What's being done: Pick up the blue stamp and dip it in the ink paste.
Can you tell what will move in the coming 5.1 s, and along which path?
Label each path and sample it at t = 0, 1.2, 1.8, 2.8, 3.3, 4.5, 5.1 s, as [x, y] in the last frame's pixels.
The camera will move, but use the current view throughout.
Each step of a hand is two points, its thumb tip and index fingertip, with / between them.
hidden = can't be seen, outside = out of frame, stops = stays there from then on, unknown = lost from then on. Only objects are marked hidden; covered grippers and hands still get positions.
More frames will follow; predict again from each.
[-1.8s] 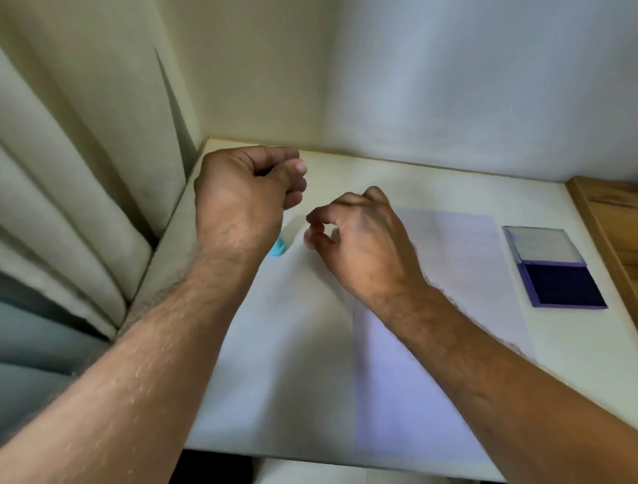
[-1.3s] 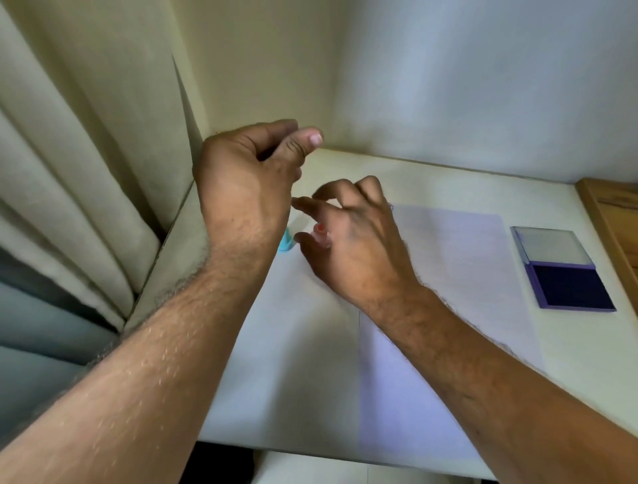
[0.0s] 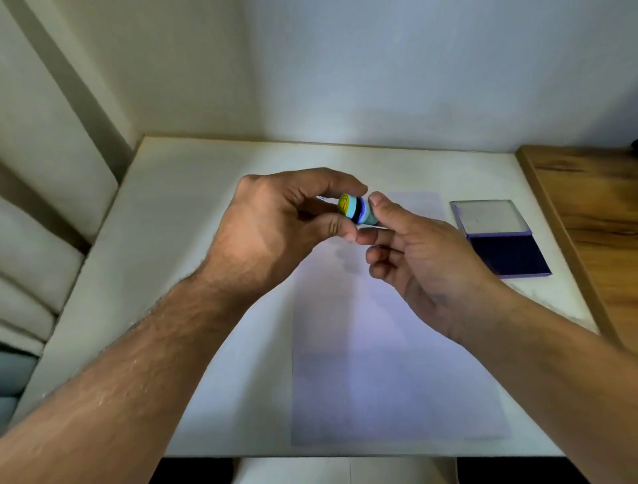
blue stamp: [363, 211] [331, 212] [321, 222] [402, 220] [506, 235] [507, 254] [511, 245]
round blue stamp cap: [347, 206] [223, 230] [220, 249] stops
left hand: [352, 225]/[362, 193] [236, 234]/[236, 219] [236, 263]/[229, 234] [370, 225]/[363, 191] [458, 260]/[452, 225] [489, 290]/[492, 250] [477, 264]/[469, 222]
right hand: [370, 196]/[354, 220] [339, 221]/[321, 212] [324, 236]/[309, 220] [427, 220]/[421, 217] [534, 224]/[540, 216] [529, 254]/[524, 249] [526, 251]/[526, 228]

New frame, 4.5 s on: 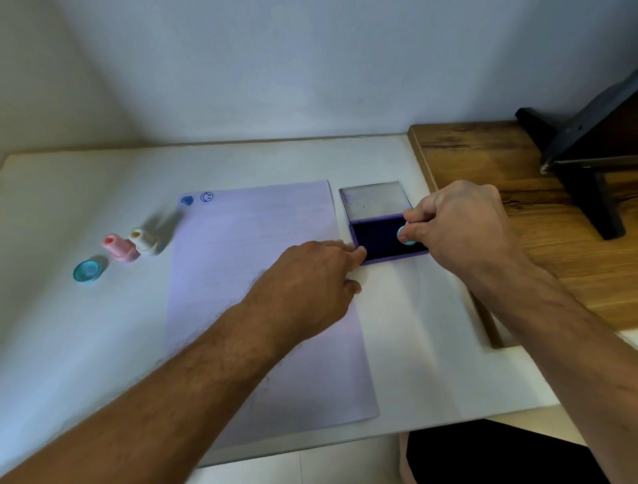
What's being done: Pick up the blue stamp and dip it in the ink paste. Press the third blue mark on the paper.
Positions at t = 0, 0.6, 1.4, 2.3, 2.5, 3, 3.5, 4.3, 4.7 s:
blue stamp: [407, 234] [407, 227] [219, 179] [216, 188] [216, 189] [219, 186] [217, 188] [218, 212] [156, 241]
left hand: [363, 275]/[369, 234] [338, 251]/[336, 209] [219, 252]/[223, 240] [227, 259]/[234, 235] [227, 260]/[234, 237] [221, 261]/[228, 243] [221, 261]/[227, 240] [176, 235]/[196, 206] [74, 236]/[84, 205]
right hand: [401, 234]/[404, 229] [397, 232]/[404, 208] [214, 174]/[227, 158] [210, 188]/[214, 168] [212, 189]/[213, 168] [212, 191]/[213, 175] [215, 194]/[214, 179] [220, 212]/[226, 211] [156, 253]/[167, 242]

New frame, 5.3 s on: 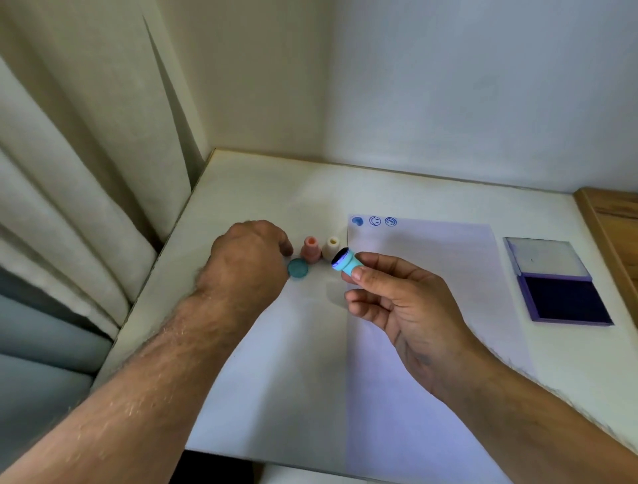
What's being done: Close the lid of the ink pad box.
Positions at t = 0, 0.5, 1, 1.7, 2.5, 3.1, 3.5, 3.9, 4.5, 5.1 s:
blue stamp: [347, 262] [346, 264] [369, 240] [374, 236] [385, 228] [378, 242] [366, 259] [308, 228] [289, 251] [286, 253]
round blue stamp cap: [297, 267] [300, 270] [332, 248] [360, 217] [385, 222] [379, 228] [362, 258] [302, 236] hidden hidden
left hand: [282, 267]/[285, 244] [318, 282]/[297, 254] [335, 261]/[338, 246] [343, 208]/[370, 218] [367, 235]/[373, 215] [359, 245]/[378, 214] [360, 285]/[359, 253] [326, 238]/[320, 214] [303, 263]/[286, 230] [421, 252]/[400, 231]
right hand: [353, 275]/[351, 264] [351, 278]/[350, 263] [373, 257]/[371, 234] [380, 251]/[379, 226] [390, 237]/[393, 218] [387, 231]/[373, 249] [372, 239]/[369, 265] [378, 226]/[357, 256] [381, 227]/[360, 256] [454, 243]/[449, 242]

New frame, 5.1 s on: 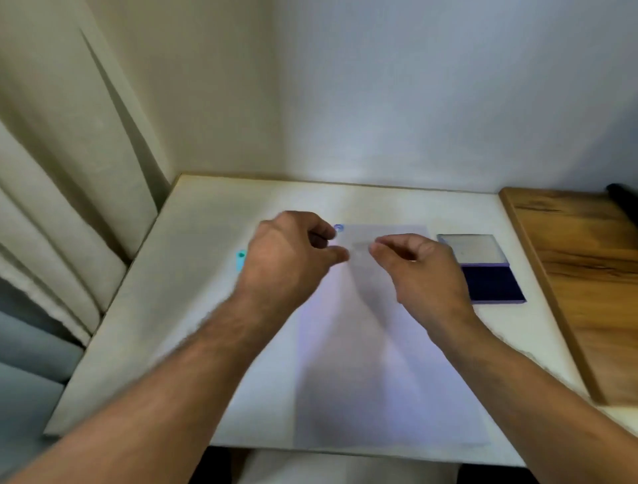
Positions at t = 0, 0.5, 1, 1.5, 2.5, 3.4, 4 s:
purple ink pad box with clear lid: [481, 266] [481, 266] [485, 266] [486, 264] [488, 282] [487, 280] [482, 278]
left hand: [348, 249]/[332, 234] [458, 275]/[449, 263] [468, 246]/[451, 232] [472, 234]/[461, 223] [442, 282]/[470, 254] [465, 299]/[463, 258] [490, 301]/[465, 262]
right hand: [376, 240]/[375, 240] [462, 284]/[510, 250] [454, 295]/[515, 257] [453, 290]/[528, 246] [460, 298]/[508, 262] [460, 295]/[499, 267] [470, 291]/[488, 264]

